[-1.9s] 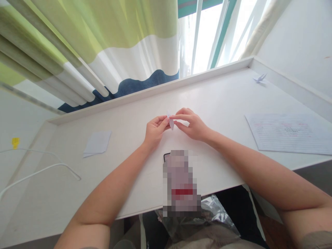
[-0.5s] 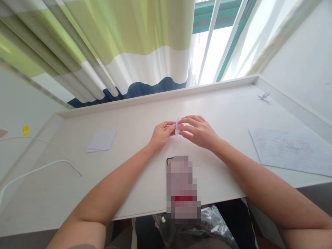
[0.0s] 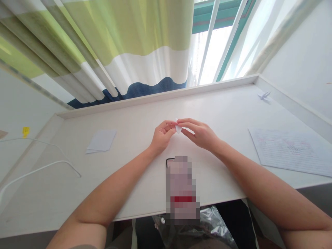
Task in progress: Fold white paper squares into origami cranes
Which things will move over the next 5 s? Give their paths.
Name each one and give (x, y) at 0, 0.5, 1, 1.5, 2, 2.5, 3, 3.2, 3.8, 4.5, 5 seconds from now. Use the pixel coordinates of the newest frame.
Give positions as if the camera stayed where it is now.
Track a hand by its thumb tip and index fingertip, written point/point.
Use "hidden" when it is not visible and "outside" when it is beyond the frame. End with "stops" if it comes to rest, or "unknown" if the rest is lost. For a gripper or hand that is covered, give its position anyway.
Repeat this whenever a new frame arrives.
white origami crane: (178, 127) (180, 128) (179, 126) (179, 124) (181, 125) (183, 125) (185, 127) (185, 127) (182, 128) (181, 124) (181, 125)
right hand: (182, 129)/(175, 128) (182, 129)/(181, 132) (182, 129)/(181, 131) (180, 127)/(181, 127) stops

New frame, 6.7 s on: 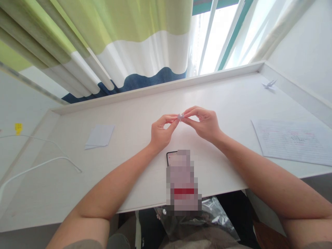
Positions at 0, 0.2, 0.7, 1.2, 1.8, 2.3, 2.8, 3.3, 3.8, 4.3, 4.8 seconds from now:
white origami crane: (181, 118) (181, 119) (180, 116) (179, 118) (181, 122) (182, 122) (181, 123) (182, 124) stops
left hand: (180, 120)/(179, 120) (180, 120)/(178, 120) (183, 121)/(177, 118) (185, 122)/(180, 125) (187, 126)/(181, 131) (187, 127)/(178, 132) (188, 127)/(184, 130) (189, 129)/(185, 134) (189, 133)/(184, 137) (186, 127)/(181, 134) (187, 128)/(182, 134)
right hand: (180, 119)/(184, 120) (179, 121)/(185, 115) (179, 119)/(183, 123) (180, 120)/(183, 124) (181, 120)/(185, 127) (186, 111)/(188, 119) (180, 121)/(186, 127) (183, 122)/(183, 121) (185, 125)/(183, 124) (181, 127)/(183, 126) (184, 118)/(183, 123)

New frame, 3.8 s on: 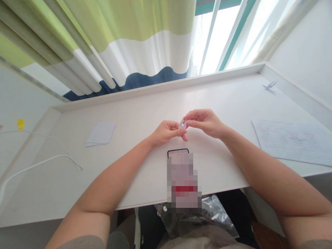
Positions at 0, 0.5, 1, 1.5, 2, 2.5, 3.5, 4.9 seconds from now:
white origami crane: (183, 124) (181, 126) (183, 125) (183, 119) (183, 120) (182, 118) (184, 122) (183, 124)
left hand: (190, 132)/(185, 136) (187, 125)/(182, 132) (188, 127)/(183, 133) (186, 122)/(187, 126) (186, 122)/(187, 128) (185, 121)/(184, 126) (180, 120)/(181, 116) (183, 122)/(181, 120)
right hand: (186, 123)/(184, 122) (182, 126)/(184, 125) (185, 117)/(184, 122) (185, 119)/(184, 115) (185, 120)/(185, 117) (185, 116)/(185, 114) (181, 122)/(186, 123) (183, 123)/(184, 126)

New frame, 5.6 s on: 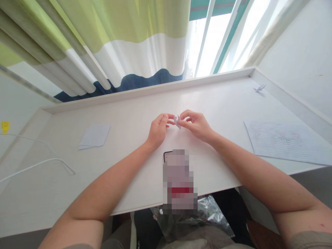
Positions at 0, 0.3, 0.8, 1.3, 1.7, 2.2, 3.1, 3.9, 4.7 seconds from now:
left hand: (170, 113)/(175, 119) (181, 122)/(177, 124) (179, 122)/(178, 126) (182, 125)/(180, 127) (182, 126)/(180, 128) (183, 128)/(180, 130) (181, 121)/(180, 121) (178, 118)/(178, 121) (178, 119)/(176, 121)
right hand: (176, 121)/(179, 123) (177, 120)/(180, 123) (180, 122)/(179, 121) (178, 123)/(181, 116) (180, 120)/(181, 118) (181, 122)/(183, 122) (179, 122)/(180, 124) (179, 121)/(179, 126) (181, 121)/(179, 123)

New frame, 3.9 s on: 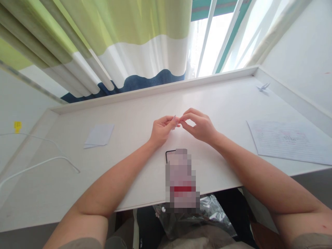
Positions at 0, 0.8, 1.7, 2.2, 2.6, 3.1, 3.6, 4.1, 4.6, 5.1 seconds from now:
right hand: (181, 121)/(181, 125) (183, 121)/(181, 122) (177, 120)/(182, 124) (178, 121)/(181, 124) (183, 116)/(183, 119) (178, 123)/(176, 121) (177, 122)/(181, 124) (185, 119)/(185, 120) (179, 121)/(181, 116) (177, 122)/(179, 123)

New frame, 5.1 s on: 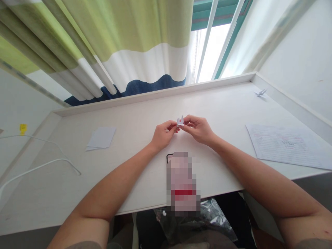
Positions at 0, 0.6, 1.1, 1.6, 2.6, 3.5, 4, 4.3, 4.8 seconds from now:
white origami crane: (181, 122) (180, 126) (182, 120) (181, 121) (182, 123) (277, 102) (273, 103) stops
left hand: (182, 125)/(180, 127) (177, 122)/(177, 125) (176, 122)/(175, 121) (181, 125)/(179, 122) (181, 125)/(179, 124) (276, 104)/(279, 102) (280, 94)/(281, 94) unknown
right hand: (178, 126)/(180, 126) (177, 129)/(179, 129) (181, 123)/(182, 124) (178, 124)/(180, 126) (181, 128)/(179, 123) (279, 102)/(288, 101) (290, 102)/(284, 99) (269, 106)/(268, 101) (169, 120)/(167, 120)

